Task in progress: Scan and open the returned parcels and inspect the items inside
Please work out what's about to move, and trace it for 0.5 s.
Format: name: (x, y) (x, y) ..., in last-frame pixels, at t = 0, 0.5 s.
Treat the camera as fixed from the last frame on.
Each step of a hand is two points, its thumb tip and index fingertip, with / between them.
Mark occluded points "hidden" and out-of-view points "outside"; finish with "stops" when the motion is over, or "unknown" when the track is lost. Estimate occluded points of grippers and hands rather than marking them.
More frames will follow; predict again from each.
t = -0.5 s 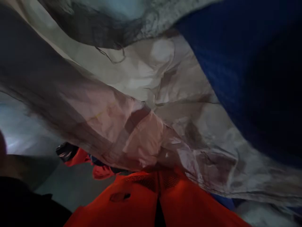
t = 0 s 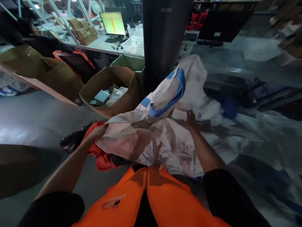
white woven bag with blue straps: (158, 123) (153, 128)
right hand: (180, 125)/(185, 119) (170, 150)/(173, 150)

